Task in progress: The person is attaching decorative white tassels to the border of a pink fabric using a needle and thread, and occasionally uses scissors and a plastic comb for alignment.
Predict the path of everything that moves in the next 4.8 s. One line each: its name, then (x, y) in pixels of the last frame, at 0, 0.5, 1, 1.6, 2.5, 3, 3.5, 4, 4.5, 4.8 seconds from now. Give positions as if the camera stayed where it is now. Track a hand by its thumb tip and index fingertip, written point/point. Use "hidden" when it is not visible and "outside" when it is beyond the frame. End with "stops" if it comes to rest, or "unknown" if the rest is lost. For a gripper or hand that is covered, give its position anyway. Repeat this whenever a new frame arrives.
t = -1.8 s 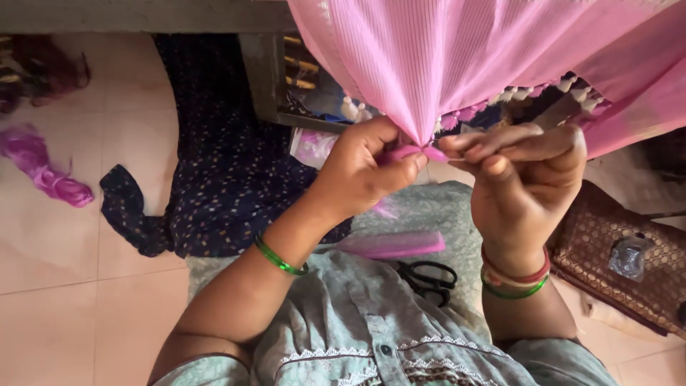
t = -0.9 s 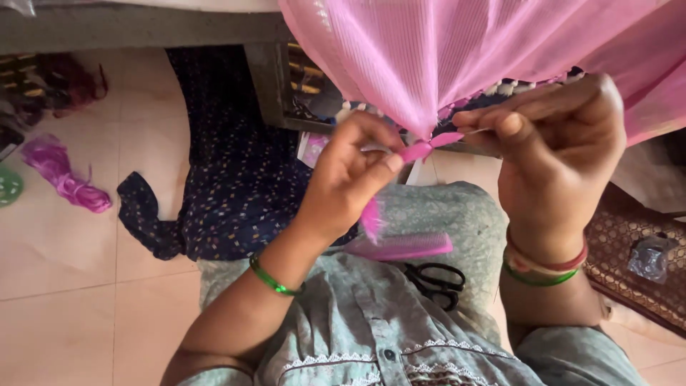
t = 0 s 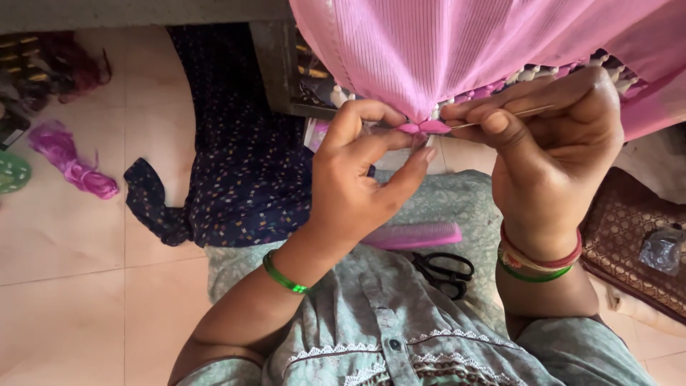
pink fabric with tassel border: (463, 45) (477, 32) (475, 32) (455, 21) (448, 32) (454, 24) (449, 18) (454, 31) (447, 44) (442, 47)
pink silk thread strand bundle: (422, 128) (440, 150) (475, 226) (516, 190) (401, 183) (386, 150) (386, 144) (387, 152) (374, 161) (374, 138)
left hand: (424, 150)/(416, 137) (423, 153)/(418, 149) (427, 152)/(423, 146) (382, 126)/(367, 90) (398, 127)/(397, 114) (382, 147)/(388, 145) (391, 119)/(400, 120) (382, 128)/(374, 120) (392, 118)/(402, 118) (390, 109)/(401, 108)
right hand: (493, 103)/(529, 103) (532, 178)/(562, 163) (591, 326)/(607, 294) outside/(678, 244) (461, 227)/(445, 231) (393, 115)/(379, 121) (398, 130)/(382, 128) (402, 125)/(387, 129) (406, 215)/(399, 201) (407, 246)/(400, 232)

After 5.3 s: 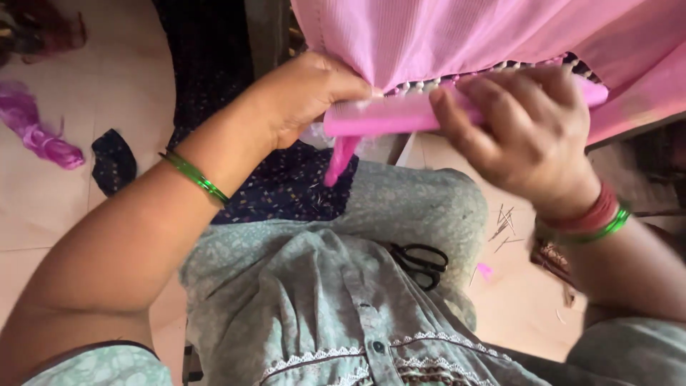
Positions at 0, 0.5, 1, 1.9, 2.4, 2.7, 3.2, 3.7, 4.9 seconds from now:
pink fabric with tassel border: (439, 36) (424, 20) (425, 19) (461, 13) (455, 11) (451, 15) (424, 21) (427, 29) (413, 35)
pink silk thread strand bundle: (341, 157) (364, 127) (343, 144) (380, 131) (394, 155) (369, 147) (362, 144) (357, 153) (374, 132)
pink plastic comb: (439, 112) (401, 148) (418, 109) (344, 226) stops
thin pale binding thread: hidden hidden hidden hidden hidden hidden hidden (404, 183) (347, 153)
left hand: (372, 95)/(378, 102) (378, 97)/(382, 105) (374, 100)/(375, 110) (374, 135)/(360, 128) (388, 124)/(396, 124) (387, 123)/(384, 120) (378, 114)/(376, 114) (362, 107)/(375, 114) (368, 110)/(384, 119)
right hand: (439, 116)/(429, 100) (430, 135)/(422, 126) (437, 111)/(427, 98) (389, 109)/(375, 112) (404, 137)/(405, 139) outside outside (411, 180)/(408, 179) (364, 161)/(392, 138)

